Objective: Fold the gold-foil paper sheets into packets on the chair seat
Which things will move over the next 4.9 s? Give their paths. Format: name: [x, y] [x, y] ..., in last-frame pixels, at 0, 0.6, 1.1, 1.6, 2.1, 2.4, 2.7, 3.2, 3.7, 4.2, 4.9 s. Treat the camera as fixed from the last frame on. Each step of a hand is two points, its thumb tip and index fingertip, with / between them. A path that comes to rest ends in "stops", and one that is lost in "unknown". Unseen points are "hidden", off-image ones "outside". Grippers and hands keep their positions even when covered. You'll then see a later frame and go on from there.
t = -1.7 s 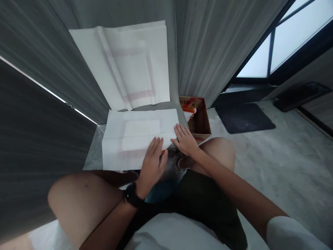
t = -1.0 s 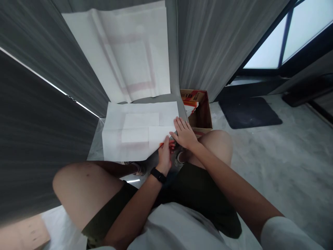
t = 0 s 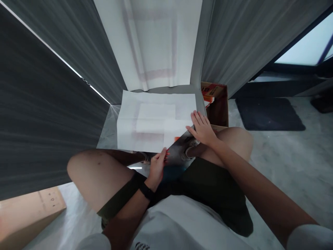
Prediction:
white-backed gold-foil paper sheet: [156, 119] [160, 121] [163, 122] [166, 121] [175, 115] [176, 114] [174, 114] [176, 113] stops
left hand: [167, 148]/[168, 154] [175, 151]/[174, 155] [170, 153]/[169, 159] [164, 150]/[165, 158] [154, 143]/[155, 150] [149, 141]/[148, 154] [147, 140]/[152, 152] [149, 134]/[155, 131] [154, 128]/[157, 119] [156, 126]/[157, 116] [156, 130]/[157, 120]
right hand: [187, 127]/[190, 113] [186, 132]/[186, 139] [188, 131]/[189, 140] [193, 129]/[193, 137] [203, 122]/[203, 131] [204, 120]/[204, 124] [196, 126]/[201, 117] [163, 133]/[162, 134] [166, 127]/[166, 129] [158, 129]/[160, 118] [157, 132]/[161, 120]

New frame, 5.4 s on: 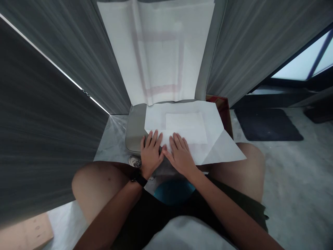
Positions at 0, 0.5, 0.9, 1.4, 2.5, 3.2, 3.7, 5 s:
left hand: [164, 146]/[164, 133] [166, 145]/[166, 132] [166, 144]/[165, 132] [166, 144]/[165, 133] [164, 141]/[152, 126] [170, 147]/[152, 127] unknown
right hand: [163, 151]/[168, 136] [172, 145]/[170, 135] [174, 143]/[170, 134] [171, 145]/[171, 134] [165, 159]/[163, 159] [174, 158]/[179, 161] [173, 159]/[175, 159] [170, 153]/[171, 157]

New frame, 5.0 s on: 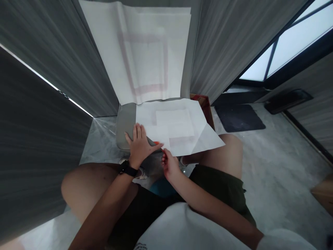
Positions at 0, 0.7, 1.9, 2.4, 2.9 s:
white-backed gold-foil paper sheet: [173, 124] [174, 124] [177, 129] [175, 133] [173, 137]
left hand: [161, 141]/[142, 124] [147, 134]/[143, 124] [165, 147]/[162, 154] [141, 145]/[137, 151] [154, 171]/[152, 177]
right hand: [163, 147]/[164, 151] [167, 152]/[167, 156] [177, 162]/[174, 167] [178, 168]/[175, 174] [194, 154]/[193, 152]

